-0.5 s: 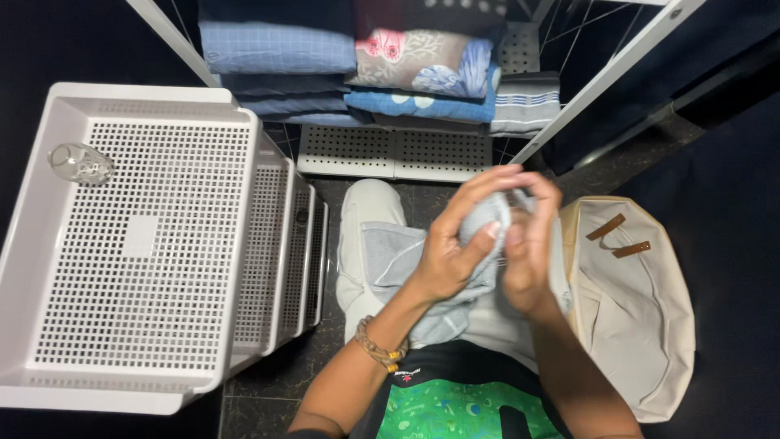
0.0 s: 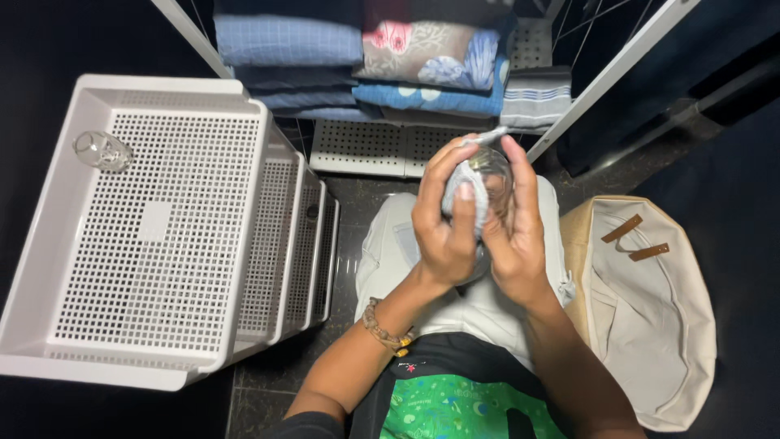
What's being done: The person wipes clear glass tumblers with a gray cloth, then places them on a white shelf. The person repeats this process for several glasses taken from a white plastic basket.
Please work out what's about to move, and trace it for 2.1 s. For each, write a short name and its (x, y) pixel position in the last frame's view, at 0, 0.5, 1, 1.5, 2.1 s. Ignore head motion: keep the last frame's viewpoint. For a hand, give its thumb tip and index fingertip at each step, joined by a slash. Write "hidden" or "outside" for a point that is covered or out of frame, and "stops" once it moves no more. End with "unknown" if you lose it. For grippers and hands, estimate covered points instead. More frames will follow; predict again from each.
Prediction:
gray cloth with blue stripes: (464, 207) (460, 212) (444, 169) (435, 175) (443, 186)
clear glass tumbler: (490, 180) (485, 196) (459, 180) (458, 187) (461, 215)
left hand: (459, 179)/(465, 142) (441, 151)/(464, 157) (440, 145)/(447, 129) (415, 163)/(421, 149) (419, 177)/(430, 164)
right hand: (481, 204)/(514, 140) (475, 212)/(488, 162) (454, 196)/(478, 157) (460, 194)/(473, 161) (470, 203)/(476, 177)

